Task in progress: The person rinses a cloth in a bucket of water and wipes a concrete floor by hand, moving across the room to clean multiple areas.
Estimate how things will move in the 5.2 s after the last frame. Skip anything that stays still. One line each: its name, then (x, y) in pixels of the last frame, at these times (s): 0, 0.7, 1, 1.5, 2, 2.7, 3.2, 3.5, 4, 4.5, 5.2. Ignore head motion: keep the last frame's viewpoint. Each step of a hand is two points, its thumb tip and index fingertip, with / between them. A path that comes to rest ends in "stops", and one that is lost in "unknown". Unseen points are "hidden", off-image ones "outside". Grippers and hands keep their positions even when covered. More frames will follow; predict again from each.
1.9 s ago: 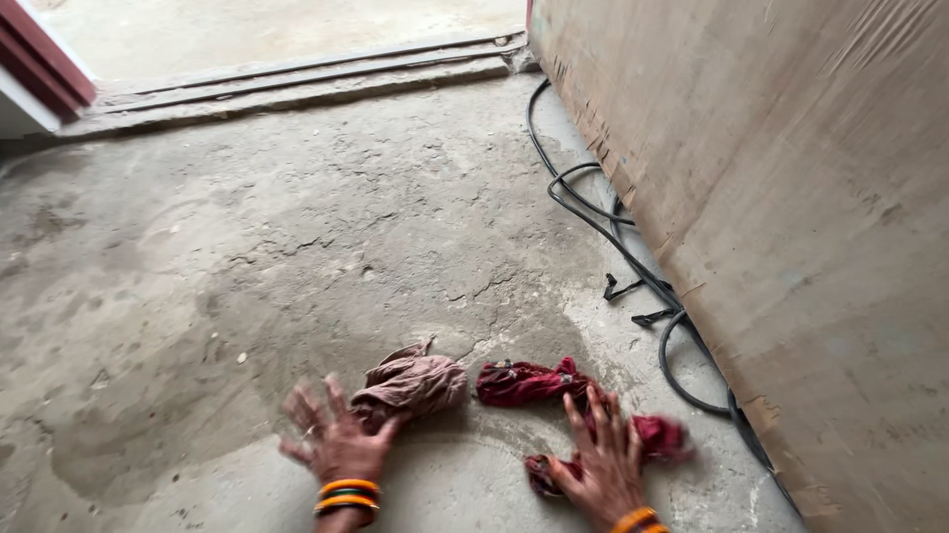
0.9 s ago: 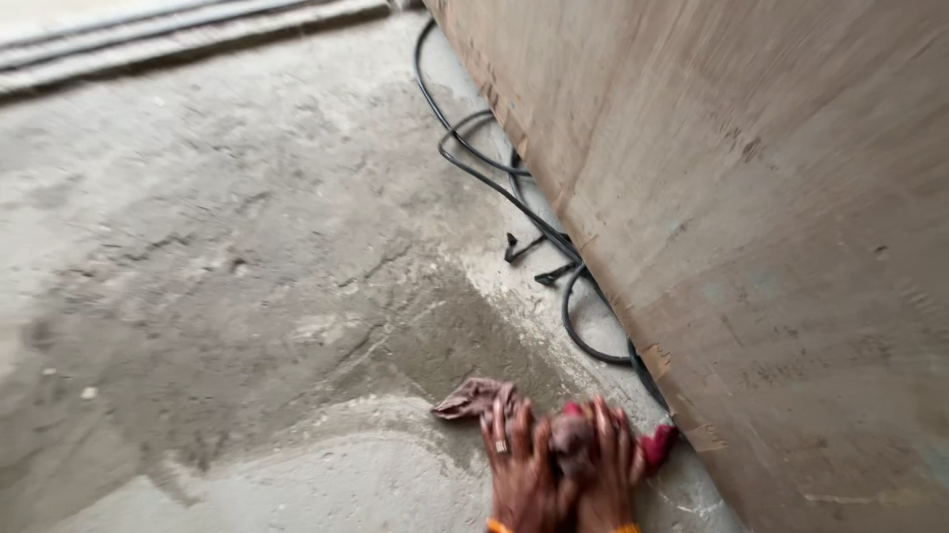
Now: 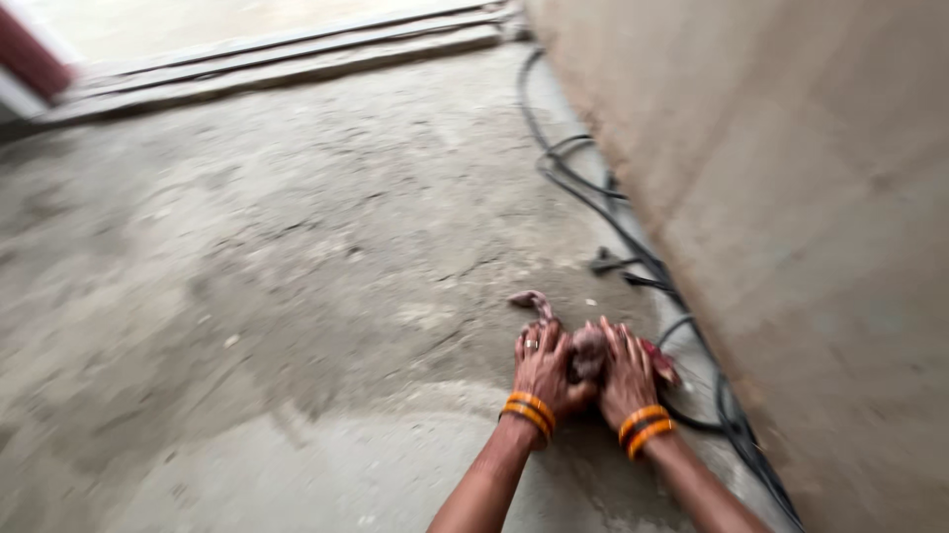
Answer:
bunch of brown and red cloths: (590, 352) (359, 432) (434, 409) (102, 513) outside outside outside (486, 499) outside (584, 464) (342, 436)
left hand: (591, 388)/(570, 335) (353, 462)/(320, 424) (420, 419)/(402, 393) outside/(71, 530) outside outside outside outside/(489, 511) outside (604, 509)/(581, 462) (292, 462)/(284, 437)
right hand: (599, 371)/(594, 328) (354, 439)/(328, 402) (437, 389)/(439, 357) outside/(112, 504) outside/(312, 524) outside outside (514, 520)/(503, 494) outside (619, 494)/(605, 451) (334, 478)/(306, 424)

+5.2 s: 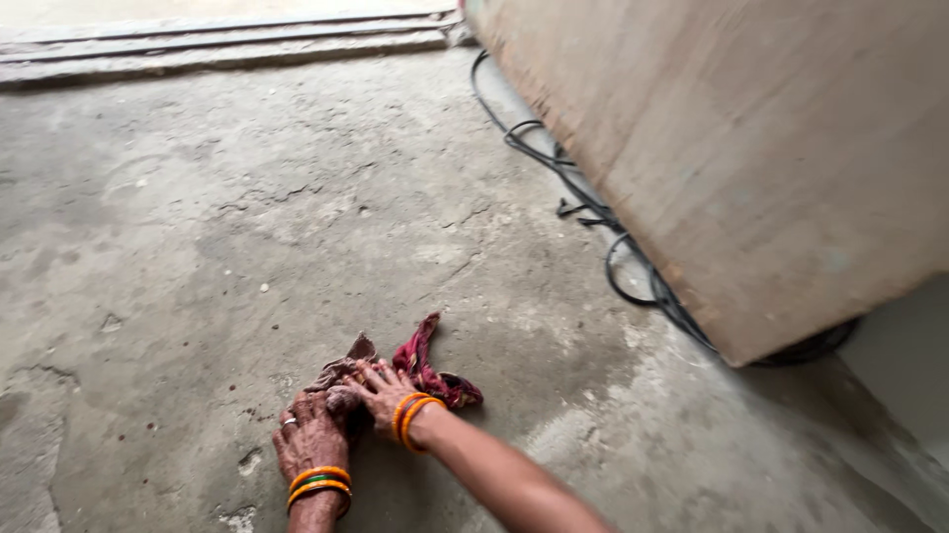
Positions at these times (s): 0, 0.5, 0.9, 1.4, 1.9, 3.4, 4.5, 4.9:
bunch of brown and red cloths: (378, 382) (392, 426) (620, 364) (648, 336) (456, 398) outside outside outside
left hand: (333, 413)/(318, 392) (385, 470)/(352, 441) (635, 386)/(618, 347) (618, 365)/(616, 336) (431, 468)/(420, 422) outside outside outside
right hand: (378, 420)/(342, 375) (408, 481)/(392, 451) (674, 373)/(675, 347) (649, 352)/(655, 339) (466, 458)/(451, 415) outside outside outside

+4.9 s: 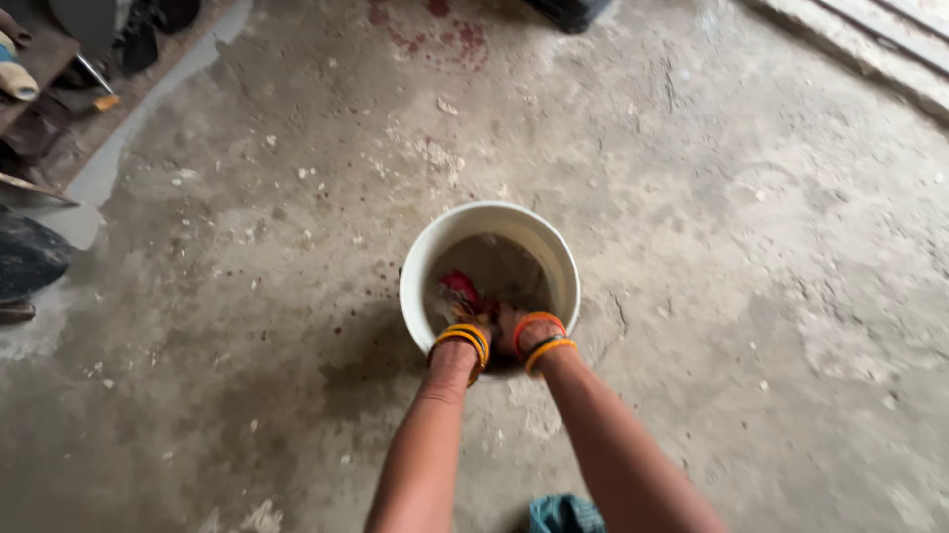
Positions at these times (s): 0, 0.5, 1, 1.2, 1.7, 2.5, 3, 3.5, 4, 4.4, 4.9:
bunch of brown and red cloths: (474, 302) (483, 332) stops
white plastic paint bucket: (491, 284) (482, 292) (488, 290) (561, 279) (739, 123) (698, 101) stops
left hand: (491, 343)/(484, 342) (439, 339)/(393, 289) (418, 276)/(413, 295) (501, 242)/(484, 274) (684, 135)/(666, 81) (704, 45)/outside outside outside outside outside outside
right hand: (500, 330)/(507, 303) (546, 305)/(564, 250) (569, 301)/(580, 249) (630, 300)/(646, 247) (832, 142)/(858, 95) outside outside unknown

